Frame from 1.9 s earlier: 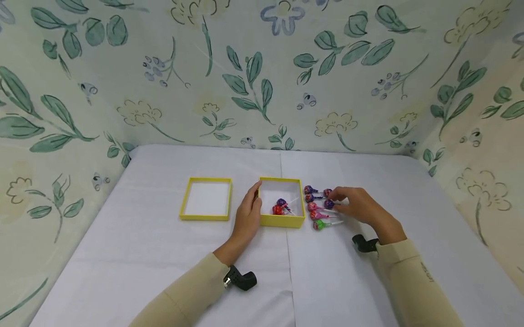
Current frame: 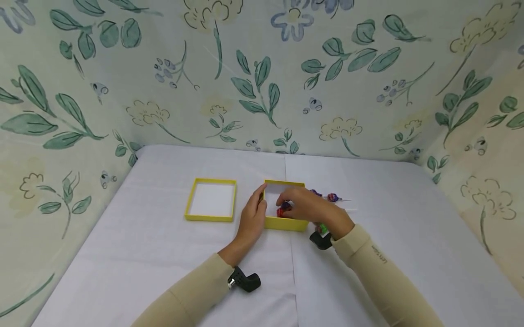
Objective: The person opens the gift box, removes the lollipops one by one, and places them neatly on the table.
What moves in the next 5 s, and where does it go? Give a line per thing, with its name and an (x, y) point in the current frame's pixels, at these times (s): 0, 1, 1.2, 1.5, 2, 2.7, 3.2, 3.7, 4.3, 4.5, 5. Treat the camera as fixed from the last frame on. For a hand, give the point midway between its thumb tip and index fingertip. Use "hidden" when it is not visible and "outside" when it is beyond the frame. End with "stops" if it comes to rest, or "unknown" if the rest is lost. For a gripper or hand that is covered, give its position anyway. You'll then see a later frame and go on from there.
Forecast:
red lollipop: (280, 213) (278, 206) (280, 201) (291, 195) (317, 203) (336, 215) stops
right hand: (283, 212) (280, 210) (284, 204) (297, 198) (324, 206) (341, 218) (342, 216) (342, 216) (341, 215) (335, 215) (308, 209)

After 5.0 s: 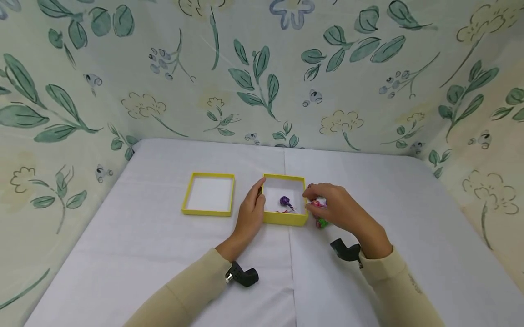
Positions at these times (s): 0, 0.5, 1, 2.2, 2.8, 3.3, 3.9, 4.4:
purple lollipop: (284, 201) (284, 201) (284, 201) (281, 197) (287, 186) (323, 199) (340, 214) (338, 218)
right hand: (307, 205) (290, 200) (287, 202) (282, 200) (290, 188) (327, 202) (343, 216) (342, 220)

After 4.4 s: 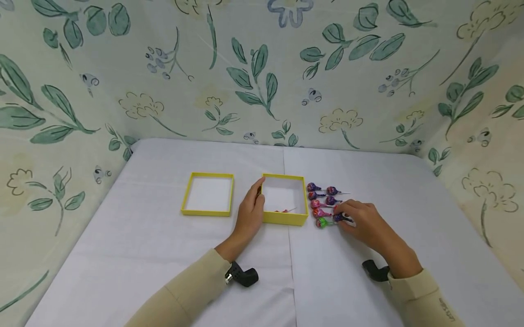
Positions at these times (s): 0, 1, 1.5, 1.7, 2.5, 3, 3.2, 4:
red lollipop: (278, 212) (278, 212) (278, 212) (278, 212) (277, 209) (277, 208) (277, 207) (285, 197)
right hand: (341, 219) (342, 217) (307, 207) (295, 207) (279, 213) (278, 217) (278, 217) (290, 203)

